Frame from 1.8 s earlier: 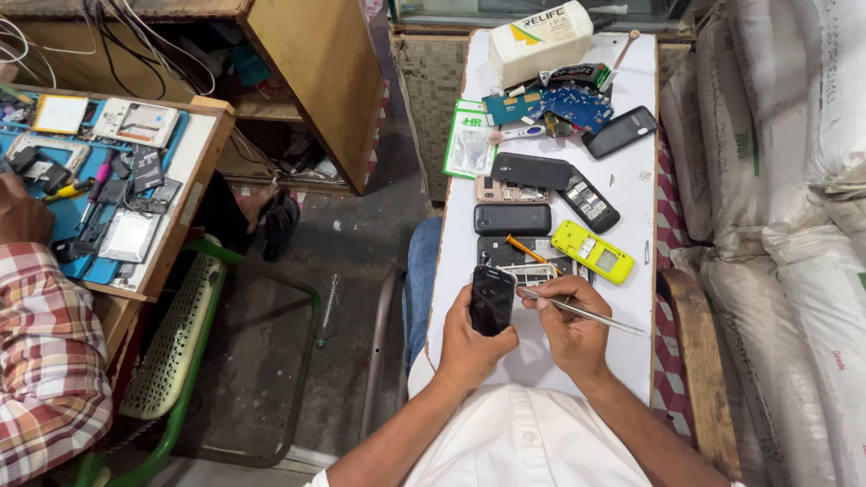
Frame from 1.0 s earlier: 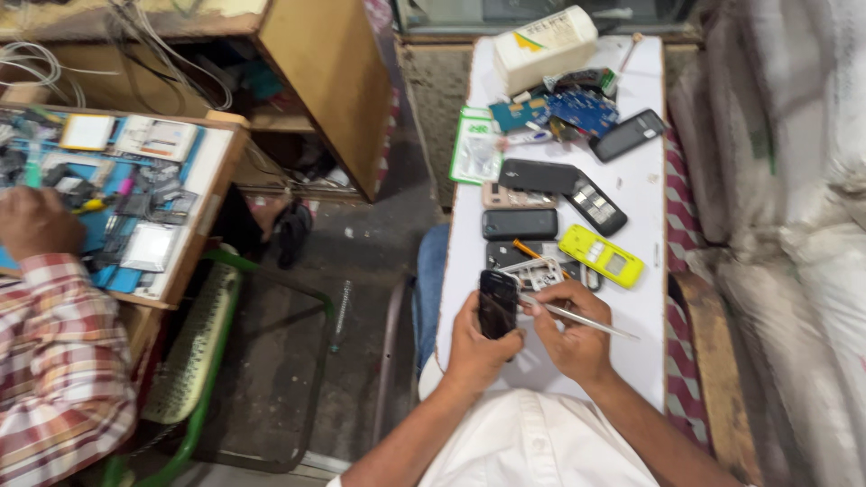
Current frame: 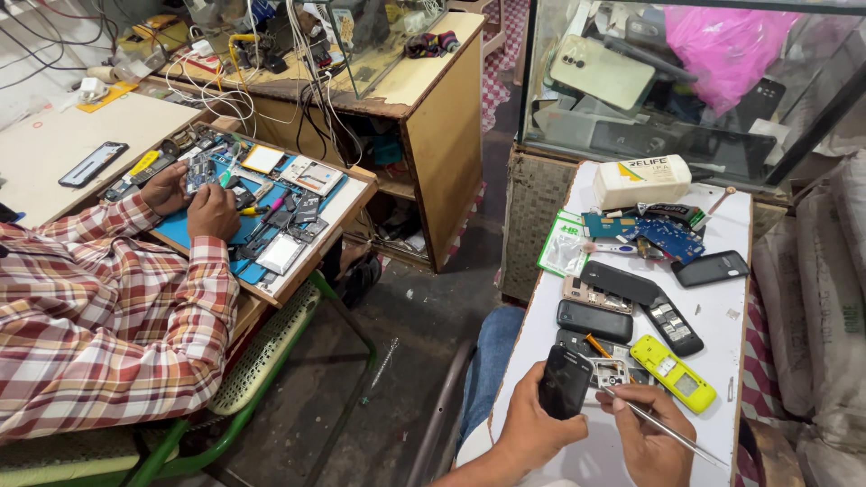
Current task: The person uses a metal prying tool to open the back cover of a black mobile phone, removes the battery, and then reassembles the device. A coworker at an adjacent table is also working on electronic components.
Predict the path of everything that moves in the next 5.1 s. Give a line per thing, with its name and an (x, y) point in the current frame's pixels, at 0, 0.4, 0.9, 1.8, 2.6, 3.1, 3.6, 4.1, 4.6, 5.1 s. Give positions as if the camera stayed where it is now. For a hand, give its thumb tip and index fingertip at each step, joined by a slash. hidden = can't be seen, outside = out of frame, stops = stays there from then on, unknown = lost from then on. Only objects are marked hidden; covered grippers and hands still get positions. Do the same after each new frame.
black mobile phone: (564, 383) (567, 385) (578, 405) (579, 404) (578, 400) stops
metal prying tool: (662, 427) (690, 444) (684, 462) (662, 447) (661, 458) (661, 461) (661, 461) (633, 468) hidden hidden
left hand: (587, 418)/(574, 377) (586, 423)/(575, 380) (589, 446)/(568, 387) (591, 444)/(563, 382) (591, 439)/(566, 383) stops
right hand: (618, 402)/(617, 393) (642, 412)/(637, 405) (642, 442)/(643, 431) (632, 437)/(631, 429) (627, 441)/(625, 430) (623, 441)/(627, 433) (624, 443)/(628, 435) (642, 467)/(635, 455) unknown

